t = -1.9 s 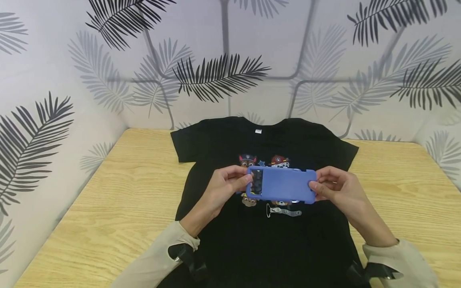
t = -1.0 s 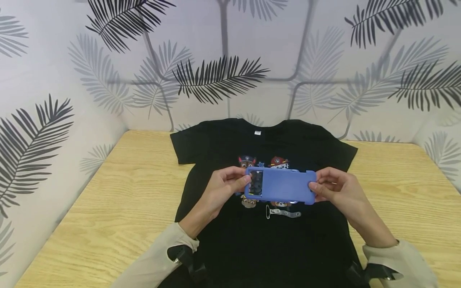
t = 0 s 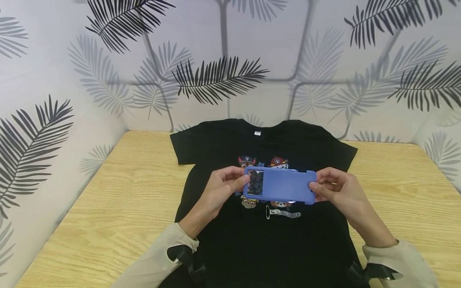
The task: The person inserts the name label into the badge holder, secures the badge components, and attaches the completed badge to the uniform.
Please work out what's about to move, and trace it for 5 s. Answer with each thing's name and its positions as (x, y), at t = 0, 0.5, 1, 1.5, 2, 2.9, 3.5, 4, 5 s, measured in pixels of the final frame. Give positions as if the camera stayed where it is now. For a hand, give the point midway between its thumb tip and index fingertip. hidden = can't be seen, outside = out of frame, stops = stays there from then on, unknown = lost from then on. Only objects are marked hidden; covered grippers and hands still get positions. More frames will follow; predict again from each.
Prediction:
blue badge holder frame with clear window: (270, 184) (270, 183) (268, 183) (268, 182) (267, 181) (265, 179) (263, 177) (262, 177) (259, 174)
blue badge holder back cover: (290, 186) (290, 186) (290, 185) (291, 184) (292, 184) (295, 183) (295, 181) (297, 182) (303, 180)
left hand: (249, 174) (248, 173) (247, 173) (246, 172) (245, 171) (243, 169) (242, 168) (241, 168) (238, 166)

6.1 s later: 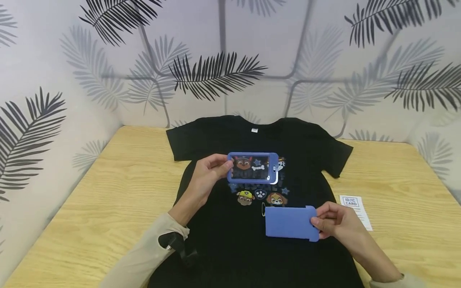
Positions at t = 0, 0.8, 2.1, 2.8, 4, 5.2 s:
blue badge holder back cover: (292, 222) (283, 236) stops
right hand: (306, 212) (297, 225) (296, 221) (299, 219) (341, 197) (357, 196)

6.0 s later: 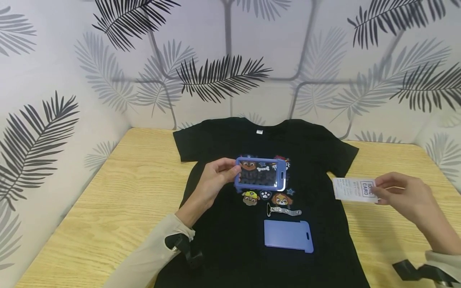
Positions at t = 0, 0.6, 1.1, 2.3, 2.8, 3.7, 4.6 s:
blue badge holder frame with clear window: (261, 174) (262, 175) (262, 175) (274, 184) (278, 186) (279, 187) (263, 181)
white ID name label card: (357, 190) (326, 190) (311, 188) (292, 186) (281, 186) (277, 186) (259, 181)
left hand: (240, 165) (242, 166) (242, 167) (255, 176) (258, 177) (258, 177) (243, 172)
right hand: (362, 184) (334, 184) (322, 182) (304, 180) (295, 180) (292, 182) (302, 214)

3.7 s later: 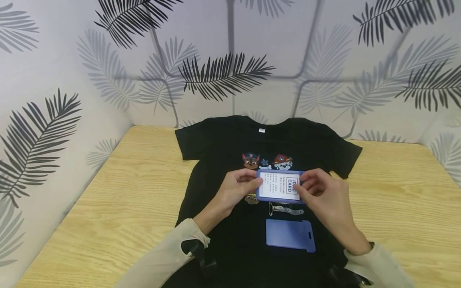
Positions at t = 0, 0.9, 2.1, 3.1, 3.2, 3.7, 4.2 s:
blue badge holder frame with clear window: (281, 186) (265, 180) (267, 182) stops
blue badge holder back cover: (290, 234) (290, 234) (290, 234) (289, 233) (289, 232) (297, 215) (301, 197)
white ID name label card: (279, 186) (262, 180) (264, 181) stops
left hand: (260, 176) (245, 171) (246, 172) stops
right hand: (294, 181) (304, 214) (301, 227) (300, 219) (301, 219) (310, 203) (316, 190)

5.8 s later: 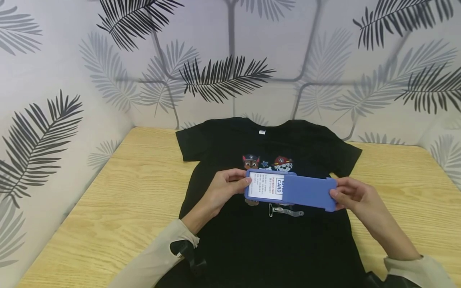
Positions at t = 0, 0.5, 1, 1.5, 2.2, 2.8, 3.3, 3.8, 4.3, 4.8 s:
blue badge holder back cover: (310, 192) (311, 191) (309, 193) (307, 193) (306, 194) (304, 193) (303, 194) (299, 193) stops
right hand: (322, 186) (326, 184) (324, 186) (322, 185) (321, 186) (319, 186) (317, 185) (314, 184) (312, 184) (310, 185)

